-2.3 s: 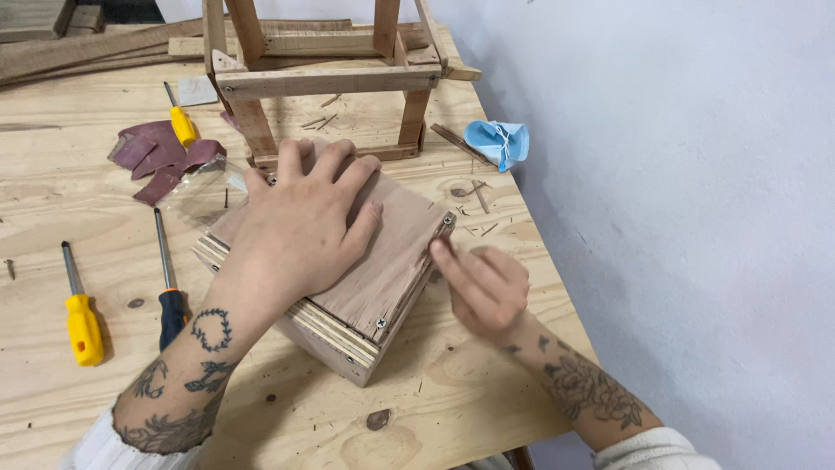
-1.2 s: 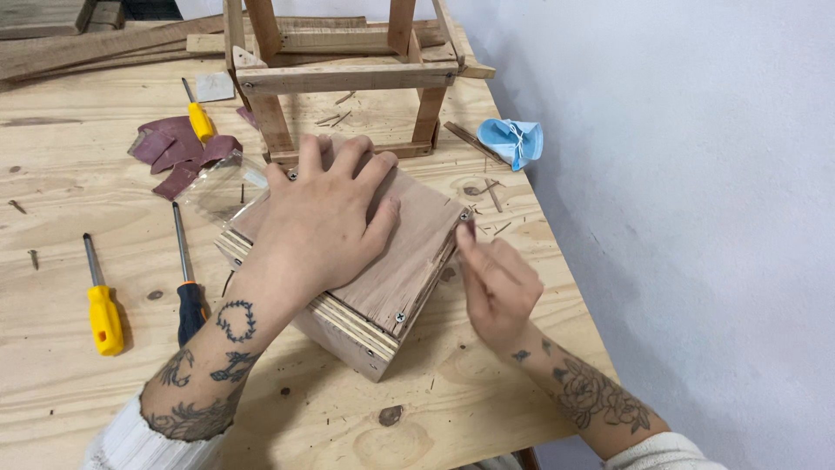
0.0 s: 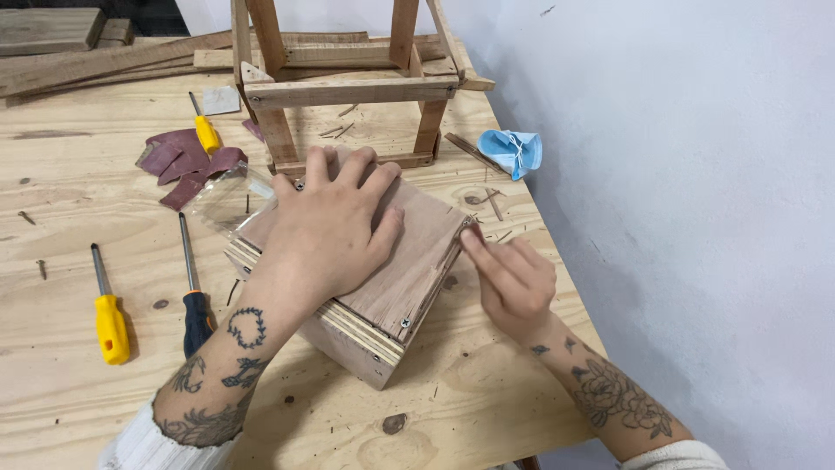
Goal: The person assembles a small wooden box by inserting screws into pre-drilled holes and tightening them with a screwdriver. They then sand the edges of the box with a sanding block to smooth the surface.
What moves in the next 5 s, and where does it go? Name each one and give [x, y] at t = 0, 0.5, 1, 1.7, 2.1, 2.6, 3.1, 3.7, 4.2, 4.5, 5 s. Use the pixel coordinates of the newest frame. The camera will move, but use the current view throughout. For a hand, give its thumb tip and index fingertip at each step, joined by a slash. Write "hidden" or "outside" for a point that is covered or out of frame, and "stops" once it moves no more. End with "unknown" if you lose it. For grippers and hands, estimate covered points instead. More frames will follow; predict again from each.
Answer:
small folded maroon sandpaper: [474, 232] [432, 265] [450, 248] [447, 269] [445, 317] [501, 301] [426, 311] [423, 311] [466, 309] [491, 307] [506, 307]
right hand: [475, 251]/[467, 241] [443, 286]/[428, 268] [454, 276]/[445, 249] [460, 293]/[440, 271] [466, 349]/[436, 322] [479, 309]/[472, 295] [425, 307]/[442, 321] [425, 309]/[442, 319] [428, 298]/[423, 311] [489, 258]/[488, 275] [484, 304]/[496, 309]

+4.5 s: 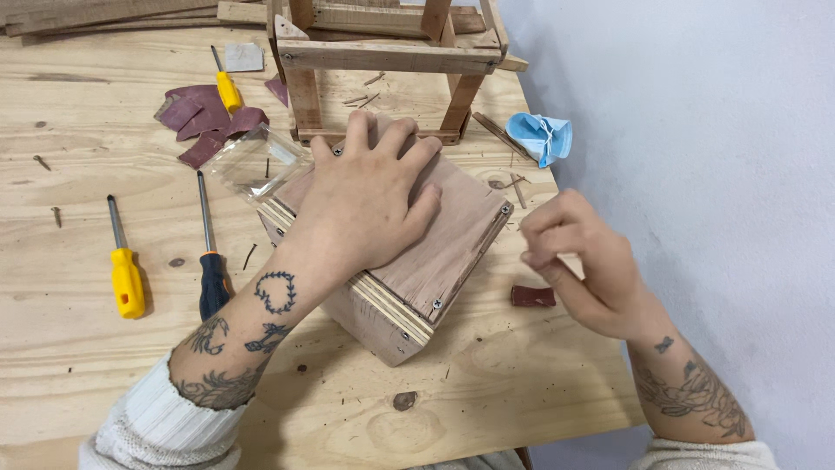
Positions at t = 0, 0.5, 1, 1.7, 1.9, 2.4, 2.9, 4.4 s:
small folded maroon sandpaper: [532, 296] [535, 296] [528, 282] [495, 311] [485, 240] [465, 277] [488, 237] [474, 262]
right hand: [533, 245]/[533, 263] [512, 292]/[523, 298] [538, 292]/[540, 282] [493, 326]/[479, 309] [504, 261]/[478, 242] [472, 313]/[460, 280] [490, 265]/[483, 239] [492, 282]/[468, 264]

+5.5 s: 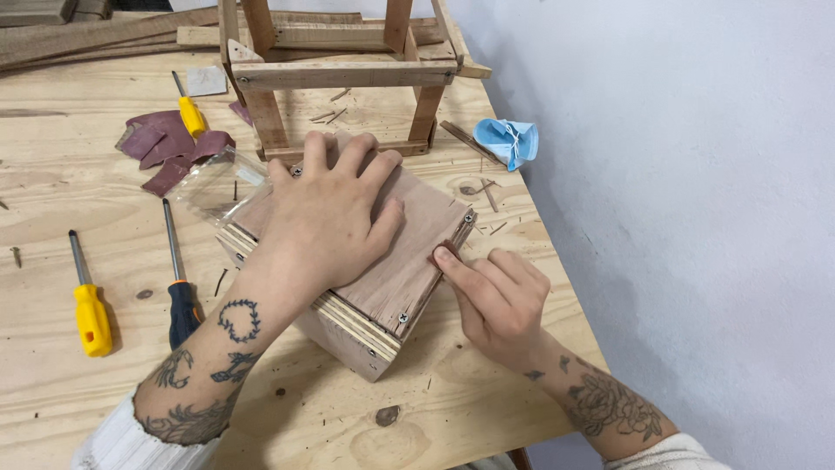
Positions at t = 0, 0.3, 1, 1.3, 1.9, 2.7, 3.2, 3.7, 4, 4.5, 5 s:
small folded maroon sandpaper: [445, 249] [442, 269] [439, 282] [416, 274] [432, 284] [424, 273] [429, 279] [436, 286] [445, 307] [528, 353] [500, 324]
right hand: [448, 270]/[440, 253] [451, 296]/[434, 272] [436, 309]/[429, 280] [439, 316]/[406, 280] [457, 321]/[420, 286] [447, 313]/[412, 274] [445, 322]/[419, 280] [455, 326]/[425, 283] [458, 349]/[439, 310] [507, 353]/[533, 377] [493, 327]/[505, 311]

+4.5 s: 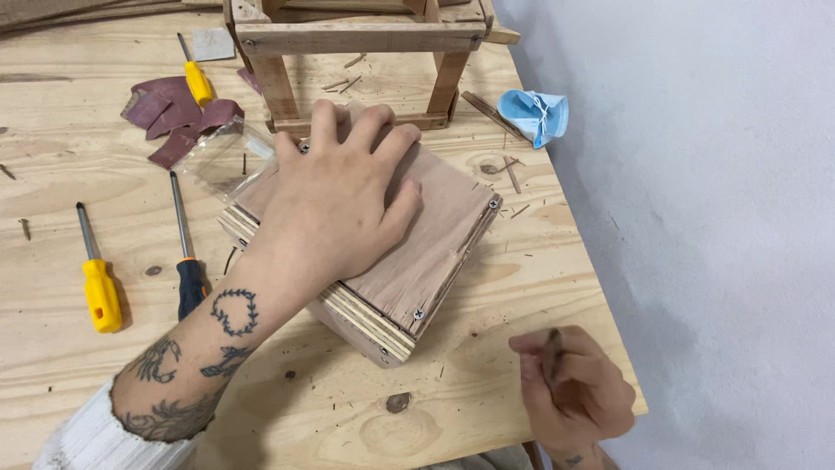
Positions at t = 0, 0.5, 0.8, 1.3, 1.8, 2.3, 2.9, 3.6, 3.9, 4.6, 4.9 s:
small folded maroon sandpaper: [551, 355] [522, 323] [511, 290] [478, 312] [452, 320] [446, 307] [466, 261] [482, 220] [472, 231] [456, 265] [553, 251]
right hand: [528, 353]/[556, 382] [514, 326]/[529, 310] [514, 277]/[502, 274] [496, 306]/[466, 295] [457, 311]/[448, 304] [454, 300]/[444, 294] [487, 269]/[468, 258] [477, 267]/[459, 253] [476, 274]/[455, 263] [472, 322]/[436, 305] [569, 249]/[582, 243]

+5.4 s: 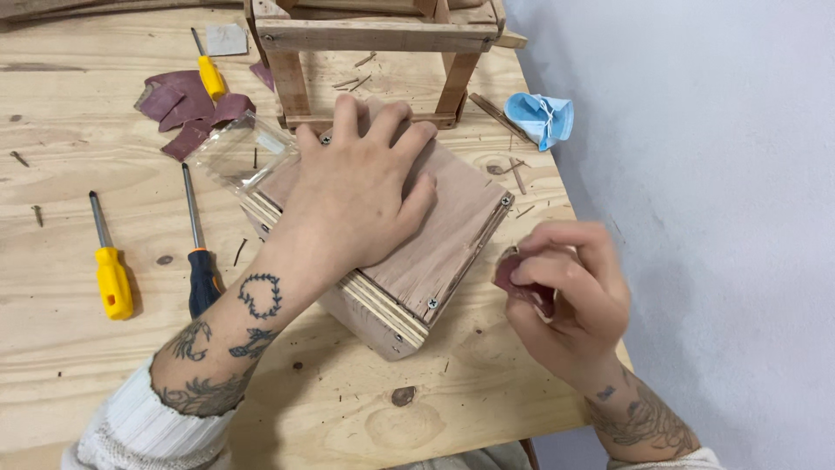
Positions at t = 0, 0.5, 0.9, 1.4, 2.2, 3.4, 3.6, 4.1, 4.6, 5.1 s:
small folded maroon sandpaper: [519, 277] [503, 268] [531, 226] [551, 233] [495, 231] [484, 223] [519, 190] [611, 147] [526, 215] [509, 187]
right hand: [527, 273]/[518, 279] [502, 291]/[498, 271] [534, 236]/[538, 229] [548, 237]/[558, 243] [515, 247]/[493, 229] [471, 264]/[493, 225] [540, 202]/[524, 186] [632, 147]/[591, 153] [537, 225]/[553, 202] [515, 220]/[497, 175]

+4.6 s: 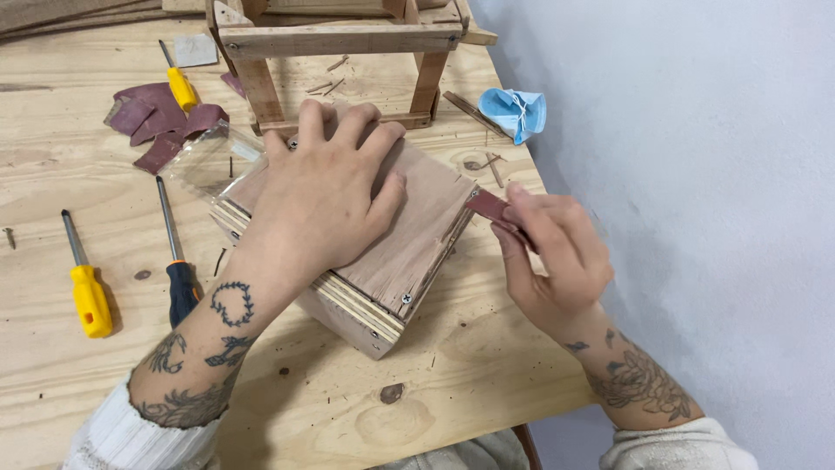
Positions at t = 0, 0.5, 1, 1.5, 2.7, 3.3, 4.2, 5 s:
small folded maroon sandpaper: [493, 209] [478, 183] [440, 232] [425, 253] [428, 273] [487, 202] [476, 186] [441, 258]
left hand: [404, 173]/[395, 132] [405, 177]/[395, 132] [404, 174]/[394, 130] [405, 178]/[393, 131] [424, 186]/[405, 119] [429, 188]/[405, 128] stops
right hand: [505, 218]/[516, 195] [487, 215]/[465, 172] [463, 258]/[444, 235] [436, 284]/[429, 251] [435, 304]/[425, 280] [487, 236]/[493, 205] [487, 218]/[484, 187] [476, 289]/[435, 259]

